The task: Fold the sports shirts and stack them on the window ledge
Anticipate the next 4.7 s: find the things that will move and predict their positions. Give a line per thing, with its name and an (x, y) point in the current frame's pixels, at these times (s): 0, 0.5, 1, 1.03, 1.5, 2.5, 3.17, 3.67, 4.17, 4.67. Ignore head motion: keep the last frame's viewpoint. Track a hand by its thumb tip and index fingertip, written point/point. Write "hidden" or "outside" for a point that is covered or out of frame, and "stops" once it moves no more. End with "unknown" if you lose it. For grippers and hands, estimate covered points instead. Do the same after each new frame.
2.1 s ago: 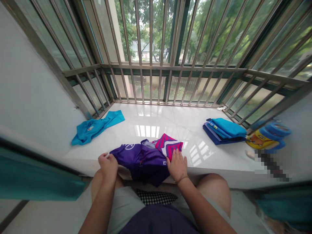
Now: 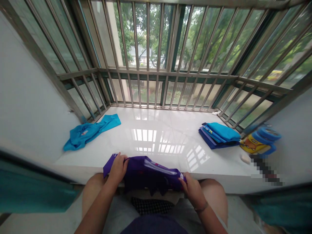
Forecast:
purple sports shirt with pink sleeve: (149, 174) (150, 199) (153, 181) (154, 176) (163, 146) (154, 150) (155, 153) (155, 152) (151, 152) (153, 152)
left hand: (127, 159)/(127, 161) (114, 190)/(110, 187) unknown
right hand: (179, 176)/(180, 179) (198, 203)/(194, 199) (221, 177)/(219, 170) (217, 166)/(216, 160) (177, 113)/(178, 110) (165, 172)/(165, 162) (184, 131)/(183, 131) (178, 129)/(181, 131) (173, 150)/(172, 152) (182, 143)/(182, 145)

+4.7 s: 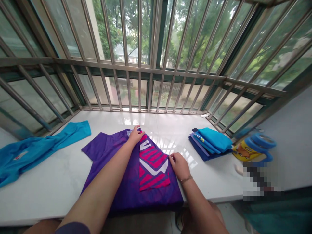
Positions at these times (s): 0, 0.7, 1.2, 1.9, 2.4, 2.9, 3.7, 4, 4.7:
purple sports shirt with pink sleeve: (134, 172) (133, 173) (132, 172) (135, 172) (134, 170) (127, 176) (129, 178) (130, 176) (131, 175)
left hand: (144, 131)/(141, 127) (149, 134)/(149, 132) (169, 164)/(169, 155) (153, 136)/(152, 129) (113, 138)/(112, 134) (79, 153)/(78, 158) (92, 178)/(95, 167) (93, 168)/(104, 162) (98, 165)/(104, 161)
right hand: (170, 156)/(170, 159) (173, 154)/(173, 156) (175, 153)/(172, 153) (166, 158)/(162, 153) (167, 158)/(163, 153) (153, 162)/(151, 155) (125, 169)/(131, 157) (129, 168)/(131, 159) (123, 173)/(125, 167)

